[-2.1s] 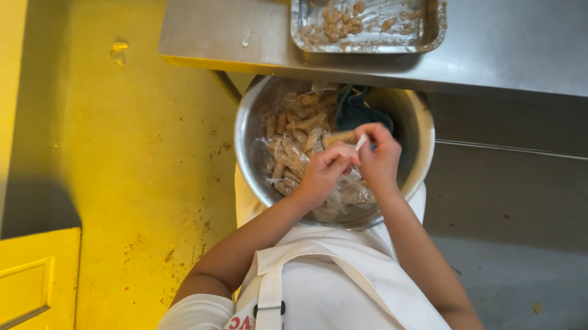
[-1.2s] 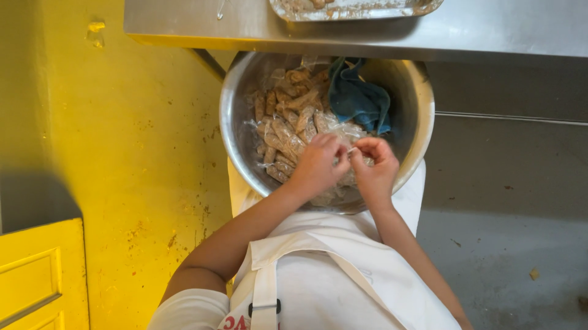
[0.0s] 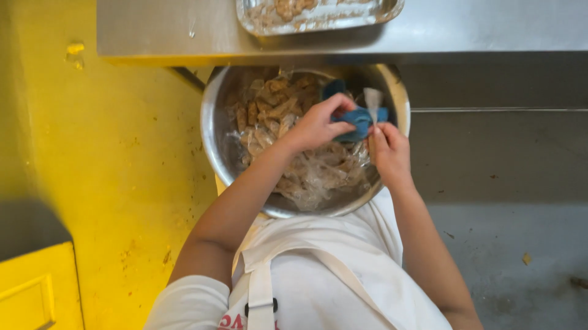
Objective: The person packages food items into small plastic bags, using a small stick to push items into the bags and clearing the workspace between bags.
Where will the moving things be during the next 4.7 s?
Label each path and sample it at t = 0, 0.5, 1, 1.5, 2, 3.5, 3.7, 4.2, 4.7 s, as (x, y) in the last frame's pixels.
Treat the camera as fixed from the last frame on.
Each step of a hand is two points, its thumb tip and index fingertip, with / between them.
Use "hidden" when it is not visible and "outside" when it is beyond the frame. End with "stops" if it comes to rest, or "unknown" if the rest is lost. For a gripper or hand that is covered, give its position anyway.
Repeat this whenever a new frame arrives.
blue cloth: (356, 119) (345, 92) (328, 104) stops
small clear bag of food: (373, 128) (360, 99) hidden hidden hidden hidden hidden hidden hidden
small clear bag of food: hidden hidden hidden (340, 129) (340, 154) (384, 140) (339, 134) (320, 153) (333, 140)
left hand: (353, 128)/(354, 109) (353, 98)/(350, 78) unknown
right hand: (377, 129)/(367, 131) (365, 110)/(358, 112) (331, 176)/(334, 177) (346, 124)/(337, 126) (342, 146)/(333, 150) (386, 144)/(377, 145) (345, 136)/(345, 141) (332, 134)/(330, 134) (337, 146)/(333, 144)

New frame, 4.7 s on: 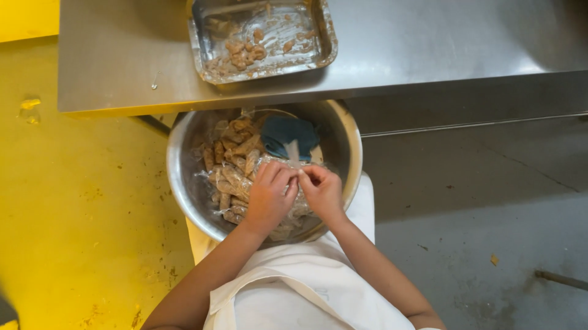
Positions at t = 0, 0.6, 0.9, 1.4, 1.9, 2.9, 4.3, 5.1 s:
blue cloth: (288, 136) (288, 136) (288, 136) (311, 144) (305, 140) (294, 135) stops
small clear bag of food: (296, 169) (294, 190) (308, 187) (327, 167) (328, 132) hidden hidden hidden
left hand: (295, 178)/(298, 173) (291, 194)/(293, 189) (305, 184)/(305, 180) (314, 155)/(311, 144) (312, 115)/(309, 102) (290, 200)/(289, 197) (296, 196)/(293, 194) (287, 155)/(299, 146)
right hand: (301, 174)/(297, 172) (295, 193)/(293, 190) (308, 189)/(303, 188) (330, 159)/(324, 157) (329, 137)/(325, 140) (297, 194)/(298, 196) (385, 136)/(374, 121) (302, 160)/(292, 159)

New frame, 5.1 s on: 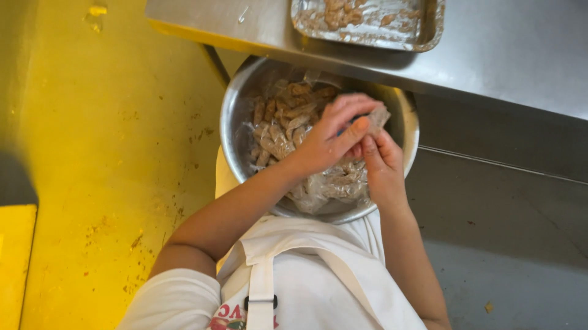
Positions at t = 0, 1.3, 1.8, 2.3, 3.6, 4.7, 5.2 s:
small clear bag of food: (371, 128) (353, 153) (367, 149) (348, 167) (371, 151) (351, 150) (343, 167)
left hand: (368, 125)/(380, 120) (359, 139)/(364, 140) (366, 154)/(364, 102) (347, 101)/(351, 121) (365, 153)/(364, 144) (354, 141)/(357, 144) (342, 174)/(341, 171)
right hand: (366, 138)/(356, 134) (353, 155)/(367, 133) (365, 147)/(361, 148) (355, 154)/(347, 159) (376, 161)/(369, 169) (352, 153)/(354, 148) (347, 170)/(349, 163)

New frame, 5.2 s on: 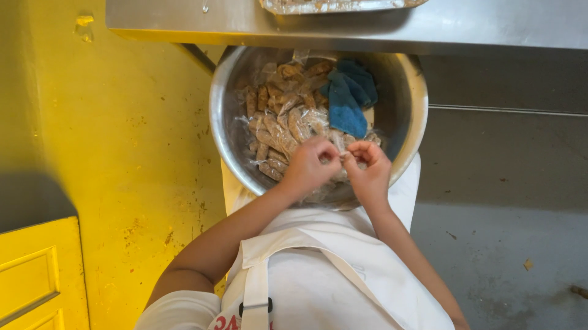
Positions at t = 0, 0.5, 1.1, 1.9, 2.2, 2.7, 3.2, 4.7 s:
blue cloth: (350, 96) (350, 96) (370, 119) (319, 101) stops
small clear bag of food: (342, 154) (358, 152) (381, 125) (331, 119) hidden hidden hidden hidden
small clear bag of food: hidden hidden hidden hidden hidden (345, 130) (352, 154) (330, 143)
left hand: (341, 162)/(339, 159) (356, 152)/(356, 148) (373, 129)/(373, 108) (322, 116)/(330, 107) (312, 80)/(315, 46) (343, 84)/(353, 100) (330, 113)/(341, 95) (336, 124)/(338, 128)
right hand: (346, 157)/(348, 148) (358, 156)/(352, 149) (381, 129)/(374, 130) (325, 177)/(322, 167) (318, 171)/(318, 168) (352, 124)/(342, 127) (351, 144)/(350, 156) (342, 137)/(344, 132)

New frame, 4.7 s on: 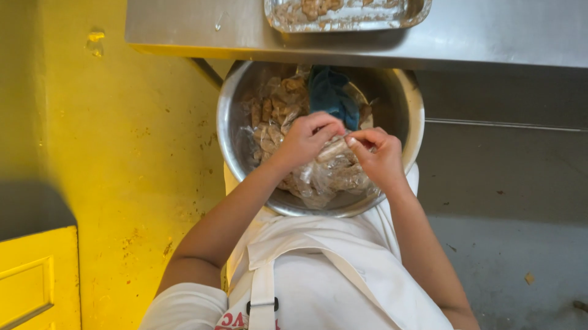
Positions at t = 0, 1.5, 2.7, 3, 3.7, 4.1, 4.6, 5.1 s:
blue cloth: (333, 96) (338, 95) (361, 114) stops
small clear bag of food: (335, 148) (367, 147) hidden hidden hidden hidden hidden hidden
small clear bag of food: hidden hidden hidden (365, 121) (345, 162) (353, 151) (413, 143) (398, 151)
left hand: (342, 130)/(344, 134) (331, 121)/(331, 116) (336, 118)/(346, 90) (360, 132)/(363, 131) (313, 85)/(323, 90) (350, 152)/(348, 146) (361, 43)/(353, 42) (268, 64)/(285, 8)
right hand: (347, 143)/(349, 138) (371, 136)/(363, 136) (356, 149)/(356, 150) (375, 126)/(364, 117) (349, 155)/(341, 158) (350, 154)/(351, 160) (418, 143)/(407, 155) (402, 148)/(390, 154)

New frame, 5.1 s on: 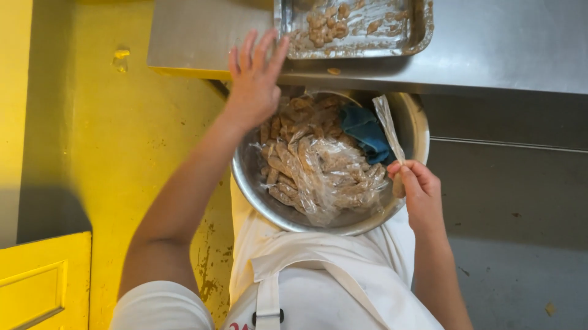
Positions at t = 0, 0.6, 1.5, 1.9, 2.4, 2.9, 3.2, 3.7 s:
small clear bag of food: (399, 170) (389, 182) (359, 169) (345, 172) (354, 181) (353, 185) (348, 192) (348, 193)
left hand: (274, 84)/(291, 34) (297, 114)/(309, 79) (359, 164)/(366, 168) (348, 152)/(350, 163) (351, 184)/(353, 183) (350, 188)/(350, 187) (346, 192)/(343, 191) (346, 192)/(352, 188)
right hand: (403, 167)/(391, 173) (391, 178)/(380, 180) (364, 159)/(361, 161) (358, 159)/(356, 158) (358, 181)/(356, 178) (354, 184)/(353, 176) (352, 191)/(357, 184) (350, 193)/(353, 193)

